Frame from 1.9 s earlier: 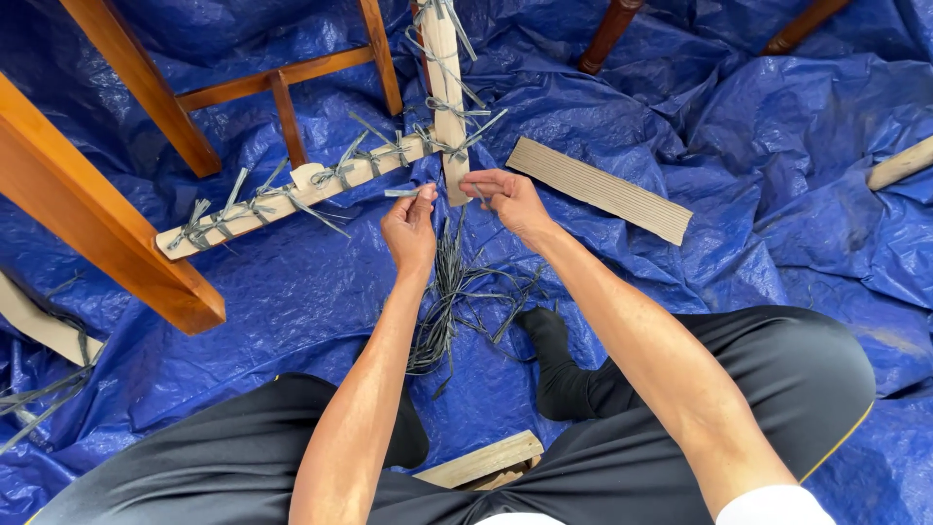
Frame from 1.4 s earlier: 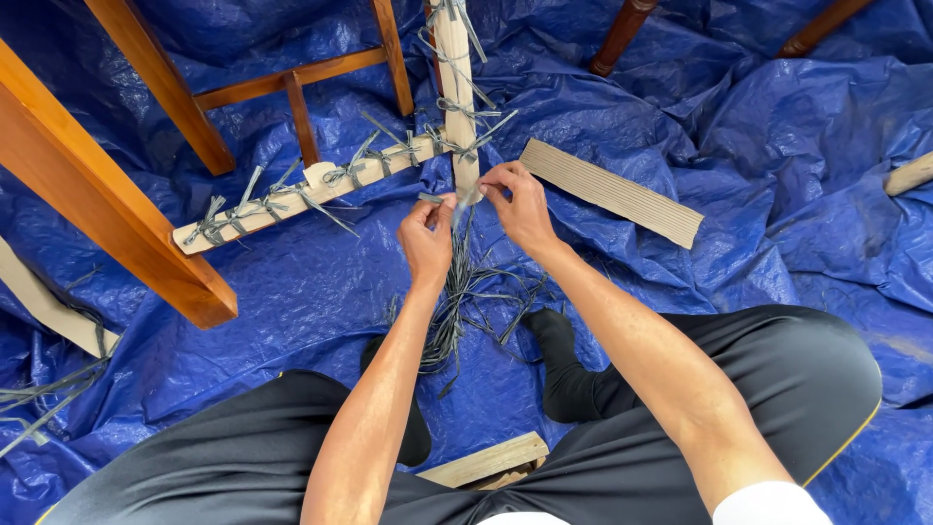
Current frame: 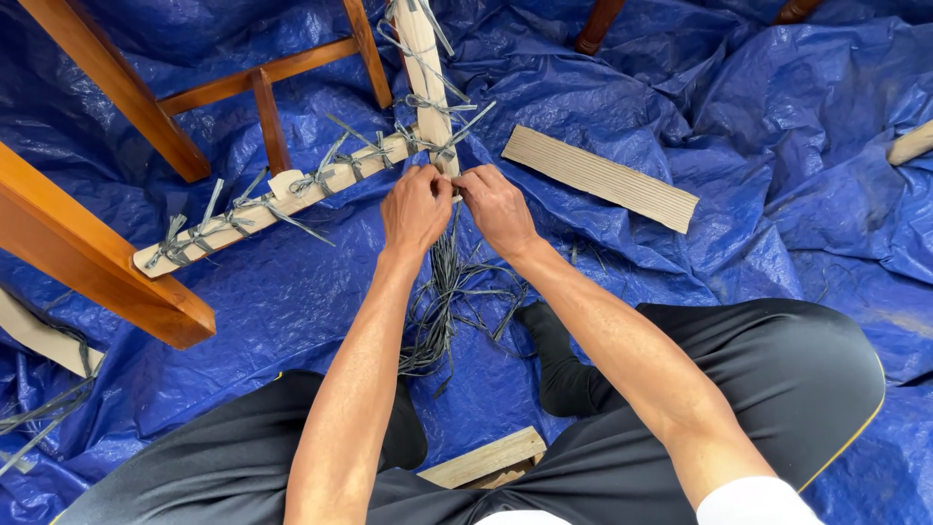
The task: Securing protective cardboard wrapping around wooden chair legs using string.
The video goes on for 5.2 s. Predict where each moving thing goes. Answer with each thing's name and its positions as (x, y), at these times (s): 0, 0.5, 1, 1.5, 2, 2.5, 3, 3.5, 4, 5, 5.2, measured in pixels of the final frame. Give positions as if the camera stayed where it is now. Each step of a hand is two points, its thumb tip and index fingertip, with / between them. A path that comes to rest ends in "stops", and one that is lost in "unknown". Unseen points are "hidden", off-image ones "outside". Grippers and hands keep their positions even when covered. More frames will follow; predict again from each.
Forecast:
left hand: (446, 177)/(440, 184) (426, 173)/(432, 178) (390, 170)/(404, 177) (390, 170)/(405, 176) (446, 178)/(437, 183) (445, 176)/(450, 182) (449, 173)/(454, 179) (447, 179)/(440, 178) (447, 184)/(438, 180) (421, 221)/(411, 214) (417, 281)/(406, 274)
right hand: (462, 191)/(455, 179) (473, 166)/(477, 167) (497, 158)/(501, 171) (463, 171)/(472, 176) (469, 170)/(468, 180) (461, 184)/(454, 195) (452, 200)/(445, 209) (466, 180)/(464, 186) (457, 181)/(457, 185) (516, 192)/(512, 203) (508, 192)/(506, 202)

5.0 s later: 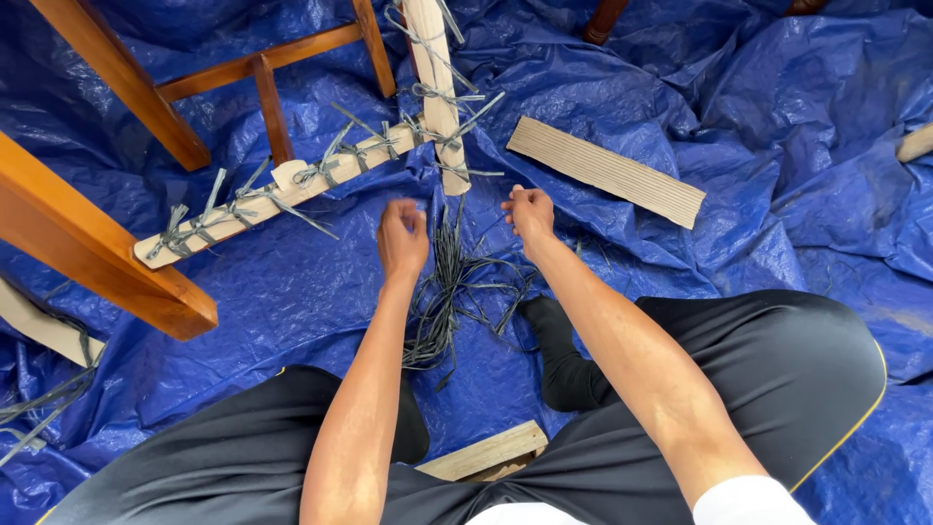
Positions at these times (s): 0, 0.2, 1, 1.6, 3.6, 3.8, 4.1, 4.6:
long corrugated cardboard strip: (606, 172) (606, 172) (606, 172) (584, 151) hidden (160, 71) (94, 106) outside
left hand: (420, 212)/(410, 205) (415, 274)/(404, 267) (399, 317)/(390, 314) (428, 315)/(412, 298) (408, 337)/(389, 315) (399, 346)/(378, 322) (172, 393)/(113, 354) outside
right hand: (515, 184)/(511, 195) (507, 184)/(505, 194) (618, 81)/(623, 76) (623, 163)/(627, 148) unknown

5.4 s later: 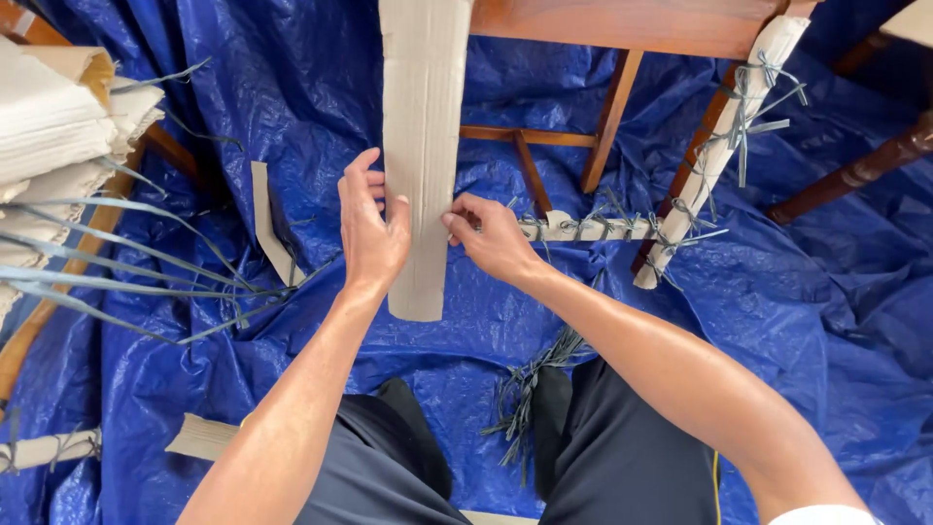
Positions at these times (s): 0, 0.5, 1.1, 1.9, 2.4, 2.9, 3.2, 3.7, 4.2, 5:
long corrugated cardboard strip: (423, 139) (417, 143) (422, 158) (421, 172) (421, 170) (422, 169) (421, 169) (421, 169) (420, 170) (422, 182)
left hand: (399, 199)/(374, 151) (413, 205)/(379, 145) (419, 199)/(384, 143) (421, 202)/(390, 152) (420, 206)/(391, 156) (424, 208)/(392, 157) (425, 208)/(392, 157) (423, 211)/(383, 150) (427, 214)/(384, 150) (430, 219)/(386, 152)
right hand: (444, 217)/(447, 223) (439, 210)/(441, 215) (435, 208)/(442, 210) (432, 202)/(444, 206) (431, 206)/(444, 209) (432, 206)/(445, 210) (432, 208)/(443, 211) (432, 209)/(444, 212) (433, 203)/(442, 207) (439, 210)/(450, 212)

